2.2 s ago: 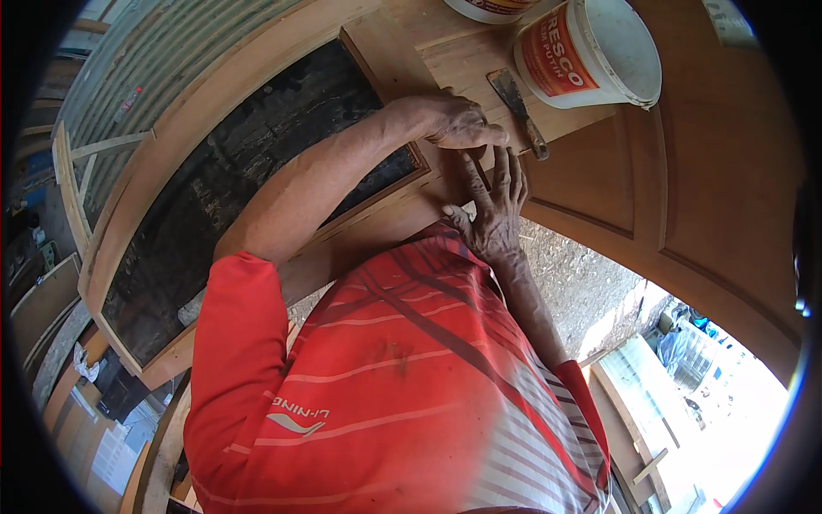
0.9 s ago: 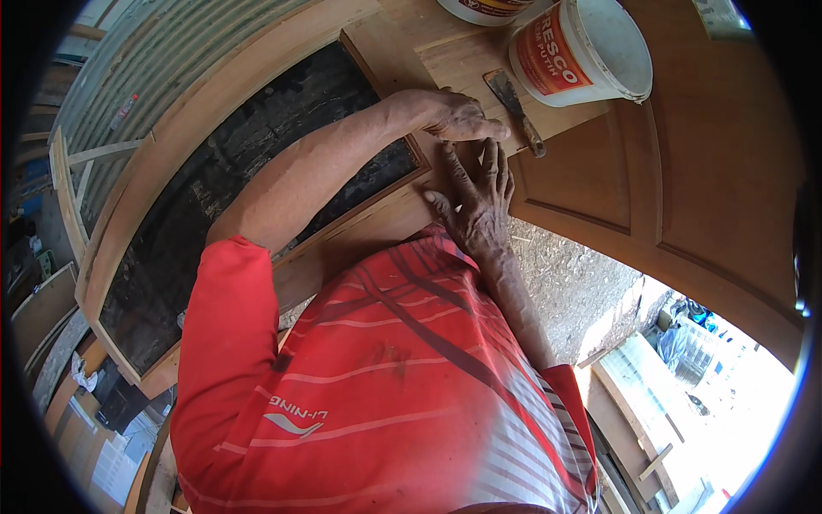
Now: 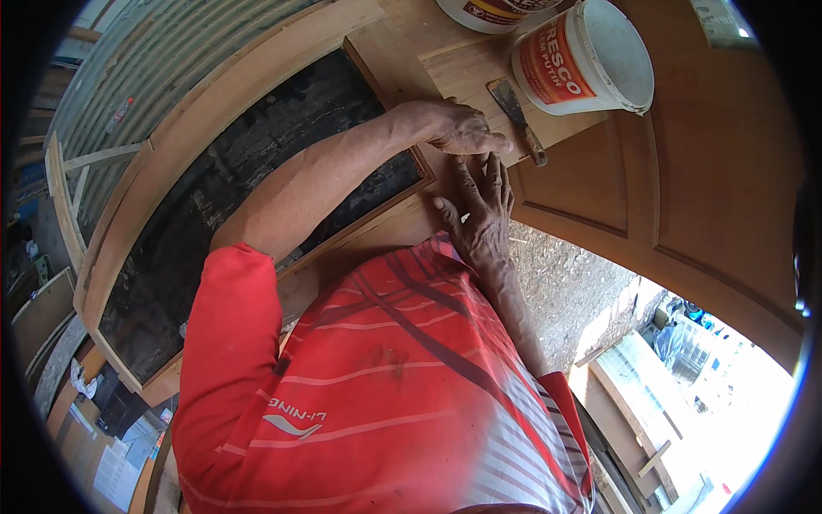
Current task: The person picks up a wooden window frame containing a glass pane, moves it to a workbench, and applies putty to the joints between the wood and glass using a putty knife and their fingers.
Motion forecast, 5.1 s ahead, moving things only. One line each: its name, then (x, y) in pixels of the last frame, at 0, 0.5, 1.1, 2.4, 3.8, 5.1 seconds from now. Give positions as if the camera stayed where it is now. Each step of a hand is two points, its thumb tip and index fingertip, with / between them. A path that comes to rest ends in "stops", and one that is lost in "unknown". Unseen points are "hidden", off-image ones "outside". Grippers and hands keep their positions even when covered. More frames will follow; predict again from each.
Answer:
wooden window frame with glass pane: (227, 182) (227, 182) (227, 182) (227, 182) (239, 218) (249, 246)
left hand: (508, 149)/(468, 152) (507, 149)/(472, 157) (526, 144)/(490, 152) (529, 154)/(481, 153) (358, 307)/(385, 272) (373, 293)/(383, 259)
right hand: (434, 202)/(462, 155) (434, 196)/(461, 150) (434, 195)/(459, 149) (432, 196)/(459, 152) (486, 272)/(477, 262) (467, 189)/(439, 205)

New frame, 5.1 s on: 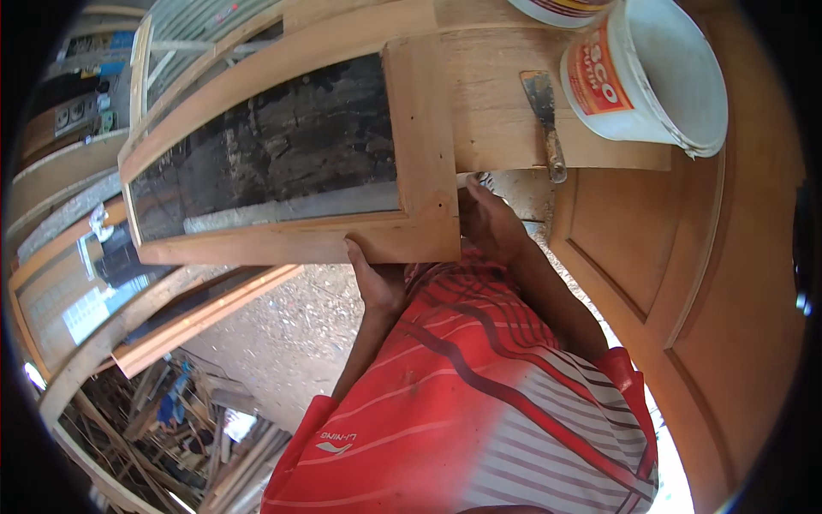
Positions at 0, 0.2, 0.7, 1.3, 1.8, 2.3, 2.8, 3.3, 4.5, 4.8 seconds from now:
wooden window frame with glass pane: (263, 161) (261, 156) (257, 153) (280, 157) (294, 140) (291, 142) (299, 145) (301, 144) (271, 153) (273, 148)
left hand: (340, 243)/(374, 219) (340, 251)/(387, 222) (401, 206)/(440, 186) (403, 211)/(442, 179) (416, 202)/(446, 175) (408, 208)/(446, 178) (413, 216)/(438, 184) (412, 216)/(428, 186) stops
right hand: (470, 179)/(438, 186) (478, 172)/(449, 186) (487, 194)/(485, 192) (496, 190)/(493, 167) (490, 215)/(478, 178) (477, 236)/(458, 206) (470, 215)/(448, 173) (477, 219)/(449, 185) (469, 237)/(442, 201) (474, 230)/(447, 188)

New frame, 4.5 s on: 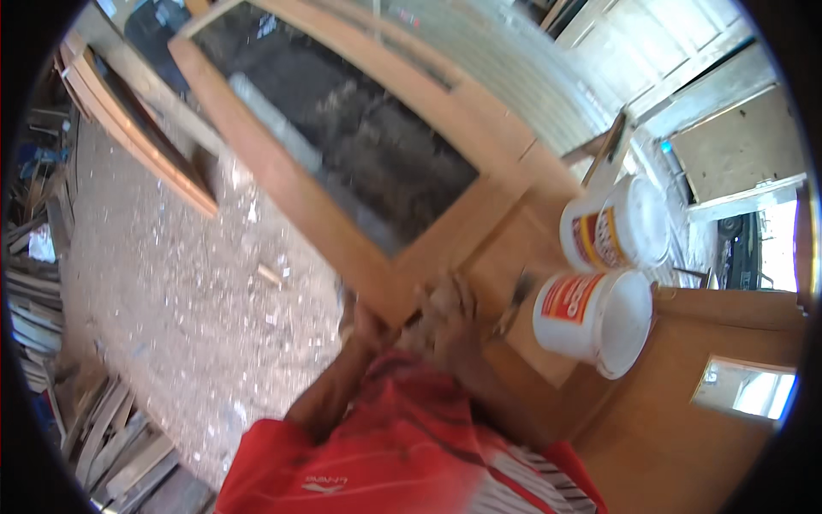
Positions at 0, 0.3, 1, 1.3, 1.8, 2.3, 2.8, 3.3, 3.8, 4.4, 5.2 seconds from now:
wooden window frame with glass pane: (340, 122) (344, 123) (349, 133) (347, 136) (363, 153) (362, 155) (355, 147) (355, 151) (353, 150) (362, 171) (354, 152)
left hand: (372, 265)/(406, 258) (365, 270)/(401, 261) (376, 290)/(408, 272) (373, 285)/(406, 265) (377, 288)/(406, 267) (377, 288)/(407, 267) (379, 289)/(407, 268) (379, 292)/(408, 268) (380, 291)/(408, 267) (379, 291)/(406, 262) (375, 286)/(404, 260)
right hand: (408, 322)/(419, 283) (412, 321)/(428, 278) (411, 332)/(422, 288) (413, 319)/(425, 275) (410, 317)/(423, 274) (409, 321)/(422, 278) (410, 309)/(426, 265) (410, 324)/(421, 283) (412, 312)/(427, 270) (397, 313)/(412, 265) (394, 322)/(412, 274)

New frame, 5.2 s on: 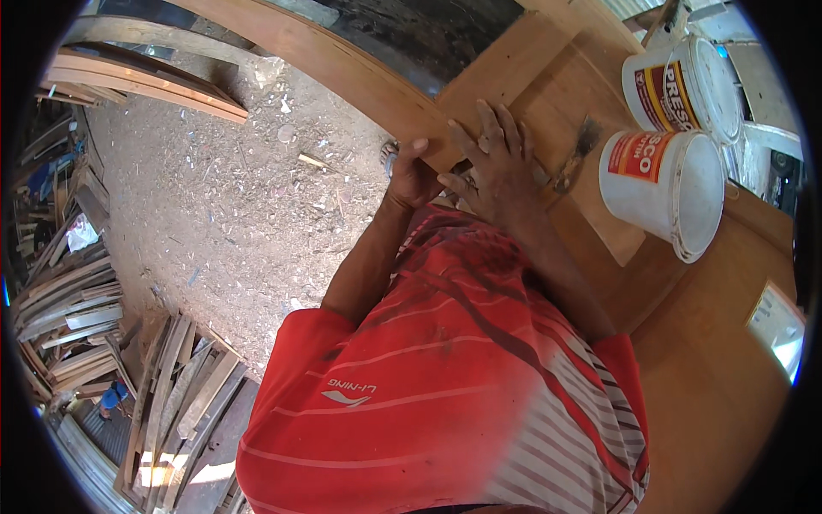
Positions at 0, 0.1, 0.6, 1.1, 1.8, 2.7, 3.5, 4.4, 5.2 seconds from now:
wooden window frame with glass pane: (379, 6) (380, 9) (379, 15) (387, 10) (381, 12) outside outside outside outside
left hand: (418, 137)/(450, 114) (418, 138)/(450, 115) (420, 137)/(451, 115) (421, 138)/(456, 117) (421, 142)/(456, 118) (420, 145)/(450, 119) (422, 144)/(448, 123) (414, 146)/(445, 124) (424, 155)/(464, 135)
right hand: (443, 175)/(459, 120) (441, 176)/(457, 121) (440, 182)/(451, 127) (455, 173)/(476, 121) (489, 159)/(514, 118) (447, 180)/(463, 124) (434, 179)/(446, 121) (440, 183)/(458, 128) (562, 186)/(585, 166)

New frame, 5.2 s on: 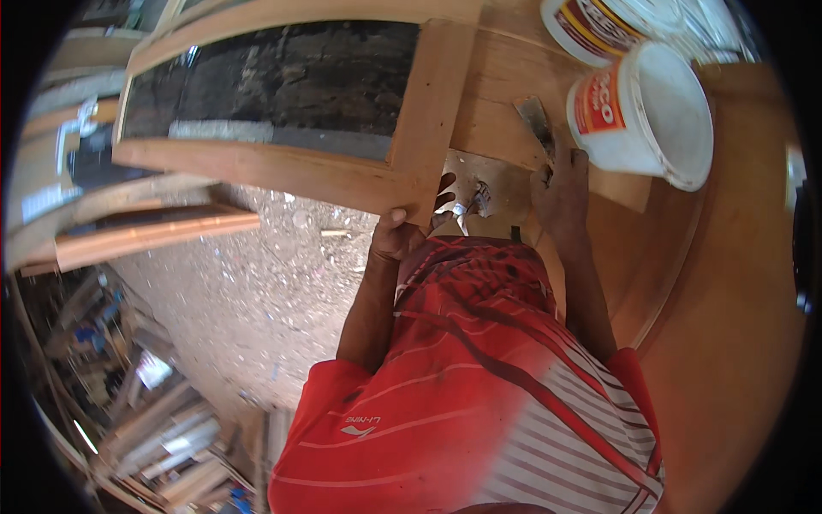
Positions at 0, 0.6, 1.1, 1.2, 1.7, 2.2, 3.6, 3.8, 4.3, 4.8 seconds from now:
wooden window frame with glass pane: (270, 77) (290, 85) (293, 101) (288, 103) (268, 98) (241, 105) (246, 101) (249, 103) (266, 111) (244, 110)
putty knife: (545, 139) (502, 237) (566, 192) (556, 191) (478, 252) (420, 198) (441, 196) (433, 190) (460, 172) (447, 177)
left hand: (401, 213)/(432, 168) (403, 220)/(452, 191) (394, 217)/(441, 183) (386, 218)/(435, 183) (400, 213)/(445, 186) (405, 200)/(445, 182) (397, 193)/(446, 170) (396, 192)/(443, 172) (384, 198)/(434, 168) (388, 201)/(435, 168)
right hand: (543, 165)/(556, 134) (501, 240)/(513, 234) (568, 202)/(549, 204) (552, 195)/(533, 200) (478, 256)/(473, 259) (439, 227)/(440, 192) (477, 227)/(450, 196) (474, 217)/(448, 186) (487, 204)/(465, 178) (477, 204)/(457, 173)

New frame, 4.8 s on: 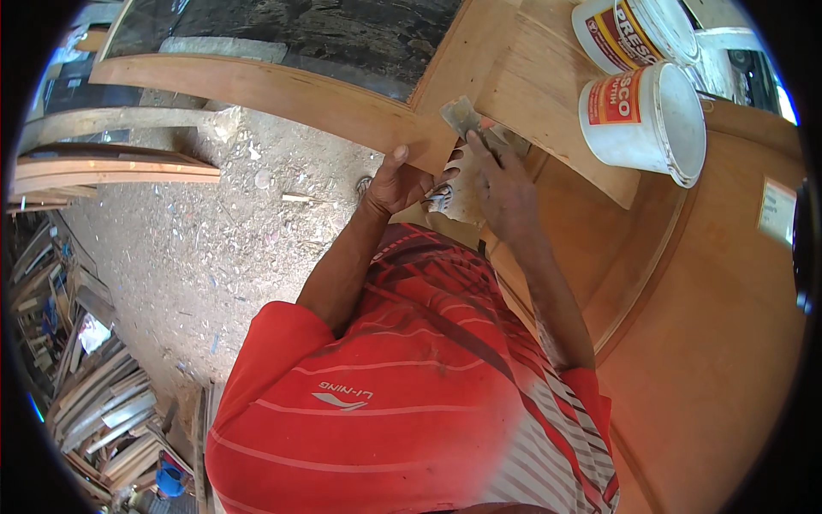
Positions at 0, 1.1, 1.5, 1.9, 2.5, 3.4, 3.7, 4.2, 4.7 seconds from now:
wooden window frame with glass pane: (270, 18) (274, 11) (274, 14) (278, 28) (286, 34) (318, 48) stops
putty knife: (473, 131) (444, 181) (464, 177) (478, 119) (477, 133) (482, 150) stops
left hand: (400, 146)/(447, 128) (407, 151)/(466, 151) (403, 151)/(460, 143) (403, 152)/(459, 138) (404, 155)/(456, 133) (408, 151)/(451, 129) stops
right hand: (486, 170)/(476, 133) (434, 217)/(445, 182) (476, 216)/(463, 178) (496, 153)/(482, 121) (494, 159)/(485, 130) (493, 164)/(479, 136) (493, 158)/(478, 134) (492, 161)/(479, 135) (492, 164)/(480, 141)

